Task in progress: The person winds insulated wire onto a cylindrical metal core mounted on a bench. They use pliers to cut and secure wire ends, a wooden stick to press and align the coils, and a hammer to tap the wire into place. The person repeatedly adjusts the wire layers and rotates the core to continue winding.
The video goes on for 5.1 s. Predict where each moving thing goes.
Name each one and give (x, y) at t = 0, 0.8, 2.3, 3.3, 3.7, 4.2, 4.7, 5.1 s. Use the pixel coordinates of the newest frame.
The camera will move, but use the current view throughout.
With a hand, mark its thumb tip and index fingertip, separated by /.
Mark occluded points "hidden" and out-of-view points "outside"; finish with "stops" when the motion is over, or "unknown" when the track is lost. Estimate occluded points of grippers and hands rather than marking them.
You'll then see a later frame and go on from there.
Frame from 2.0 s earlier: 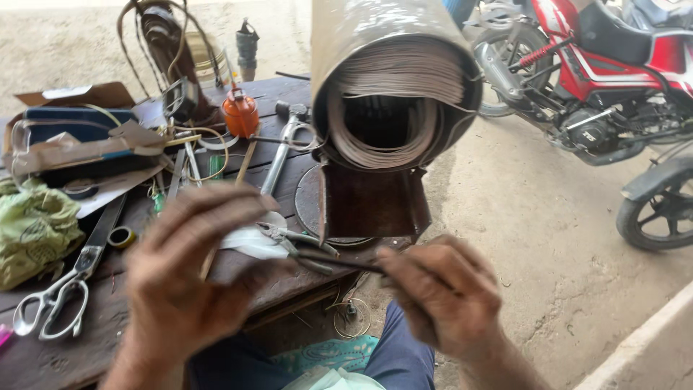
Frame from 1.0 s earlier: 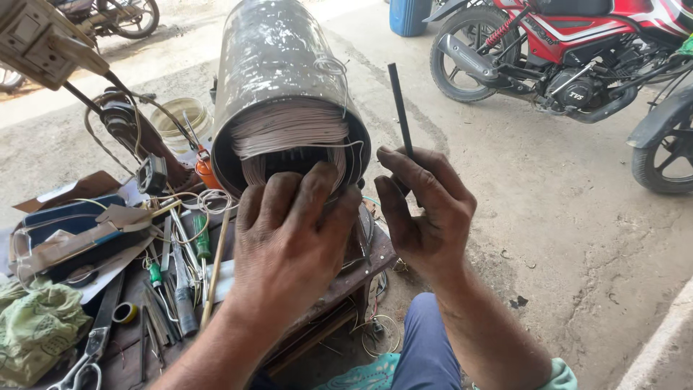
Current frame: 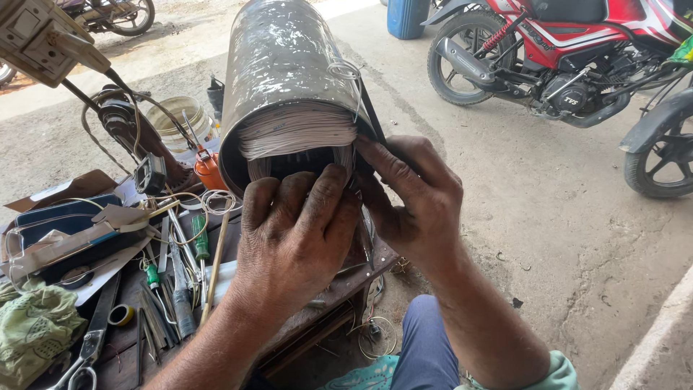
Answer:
cylindrical metal motor stator with wire coils: (295, 95) (295, 108) (295, 108) (304, 138) (322, 143) (343, 168) (347, 145) (351, 140)
thin black wedge strip: (370, 110) (368, 112) (415, 175) (420, 211) (411, 165) (388, 187) (383, 189) (387, 184)
left hand: (340, 218)/(344, 197) (339, 211)/(335, 208) (261, 185)/(195, 134) (271, 177)/(245, 101) (280, 141)/(293, 110) (294, 158)/(340, 140) (307, 159)/(341, 144) (289, 155)/(340, 138)
right hand: (362, 173)/(361, 137) (355, 185)/(361, 141) (420, 221)/(416, 198) (437, 253)/(451, 218) (412, 216)/(400, 189) (397, 224)/(399, 203) (392, 218)/(390, 196) (396, 209)/(393, 190)

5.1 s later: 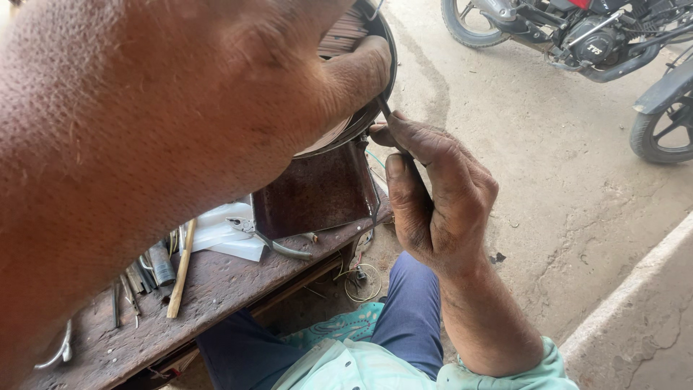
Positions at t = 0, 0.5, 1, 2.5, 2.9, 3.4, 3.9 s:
cylindrical metal motor stator with wire coils: (349, 54) (297, 76) (297, 76) (297, 76) (289, 52) (283, 26) outside
thin black wedge strip: (390, 121) (430, 147) (435, 26) (410, 159) (349, 143) (374, 153) (390, 168)
left hand: (264, 72)/(334, 51) (248, 131)/outside (256, 96)/(262, 50) (262, 91)/outside (222, 67)/outside unknown
right hand: (398, 154)/(397, 129) (448, 206)/(454, 180) (374, 87)/(387, 69) (413, 234)/(415, 199) (362, 230)/(351, 182) (390, 228)/(383, 165) (372, 161)/(385, 145)

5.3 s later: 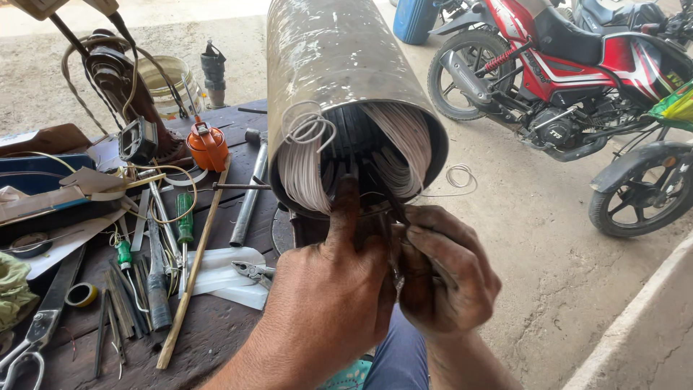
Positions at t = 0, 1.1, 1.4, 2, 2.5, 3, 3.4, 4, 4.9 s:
thin black wedge strip: (390, 197) (401, 232) (406, 239) (396, 222) (374, 204) (372, 207) (370, 209) (370, 211) hidden
left hand: (380, 280)/(376, 240) (374, 270)/(360, 266) (373, 271)/(359, 267) (381, 267)/(374, 232) (373, 273)/(364, 264) (364, 295)/(345, 295) (318, 268)/(295, 284) (351, 279)/(327, 290) (341, 280)/(322, 288)
right hand: (406, 235)/(421, 231) (397, 224)/(411, 221) (395, 226)/(409, 220) (396, 225)/(410, 224) (393, 231)/(389, 214) (383, 244)/(380, 218) (374, 241)/(379, 226) (371, 235)/(377, 226) (361, 236)/(363, 226)

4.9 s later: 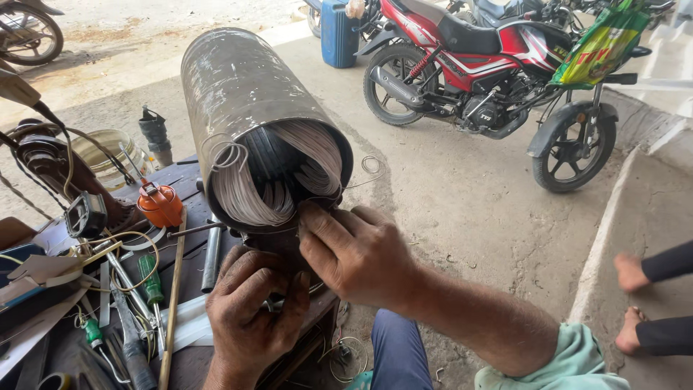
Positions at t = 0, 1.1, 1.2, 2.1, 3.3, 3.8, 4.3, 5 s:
left hand: (303, 274)/(288, 286) (310, 264)/(297, 278) (310, 270)/(298, 278) (315, 257)/(300, 189) (323, 253)/(302, 191) (322, 256)/(301, 190) (322, 250)/(305, 187) (319, 252)/(302, 195)
right hand: (310, 232)/(310, 223) (328, 249)/(319, 237) (331, 249)/(324, 237) (331, 254)/(333, 248) (336, 254)/(340, 239) (340, 254)/(336, 244) (341, 243)/(340, 233) (341, 243)/(327, 234)

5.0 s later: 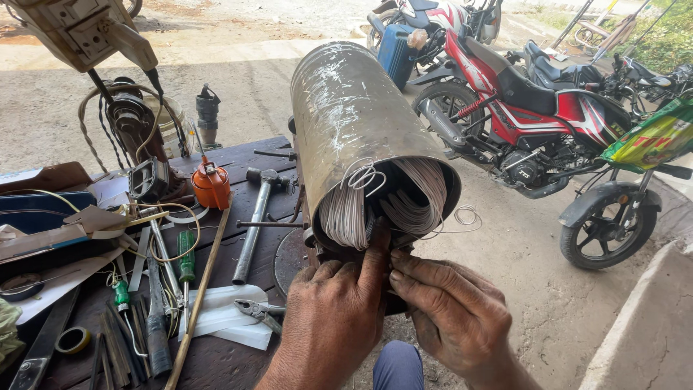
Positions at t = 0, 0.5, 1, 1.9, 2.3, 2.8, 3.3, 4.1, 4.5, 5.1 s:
left hand: (375, 286)/(375, 224) (378, 287)/(371, 235) (369, 308)/(365, 286) (358, 300)/(355, 283) (362, 312)/(359, 292) (374, 303)/(373, 278) (173, 336)/(170, 323) (180, 240)/(175, 232) (185, 172)/(195, 177) (180, 210)/(184, 189)
right hand: (406, 286)/(398, 274) (398, 267)/(390, 260) (383, 267)/(379, 250) (375, 284)/(379, 273) (372, 267)/(375, 262) (403, 266)/(423, 246) (365, 367)/(371, 355) (272, 342)/(289, 322) (273, 346)/(289, 328) (273, 349)/(290, 334)

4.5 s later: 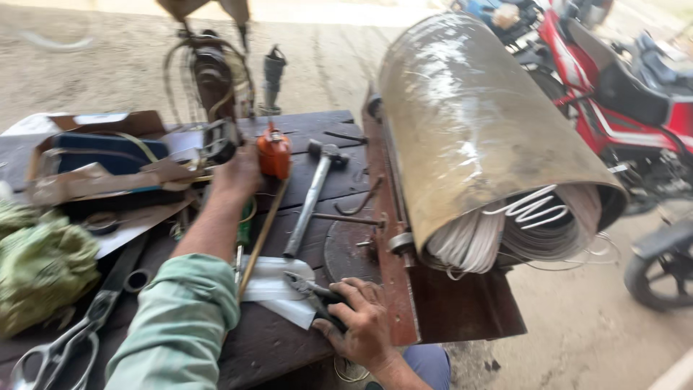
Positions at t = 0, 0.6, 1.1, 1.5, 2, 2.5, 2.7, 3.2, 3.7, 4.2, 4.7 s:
pliers with grey-green handles: (316, 297) (318, 297) (316, 294) (399, 354) outside outside outside outside outside outside (581, 351)
short flat wooden stick: hidden hidden (203, 215) (434, 368) (512, 320) (515, 320) (512, 331) (507, 308) (517, 312) (523, 313) (531, 301)
left hand: (254, 137)/(261, 143) (242, 173)/(249, 154) (227, 220)/(212, 202) outside outside (509, 384)/(558, 366) (510, 376)/(555, 355) (501, 368)/(545, 341) (519, 362)/(548, 327) (519, 359)/(560, 321) (504, 343)/(550, 315)
right hand: (315, 325)/(333, 311) (314, 328)/(332, 317) (323, 314)/(331, 312) (365, 383)/(364, 346) outside outside (558, 380)/(632, 368) (551, 357)/(613, 361) (567, 364)/(620, 358) (544, 324)/(597, 323) (552, 318)/(600, 310)

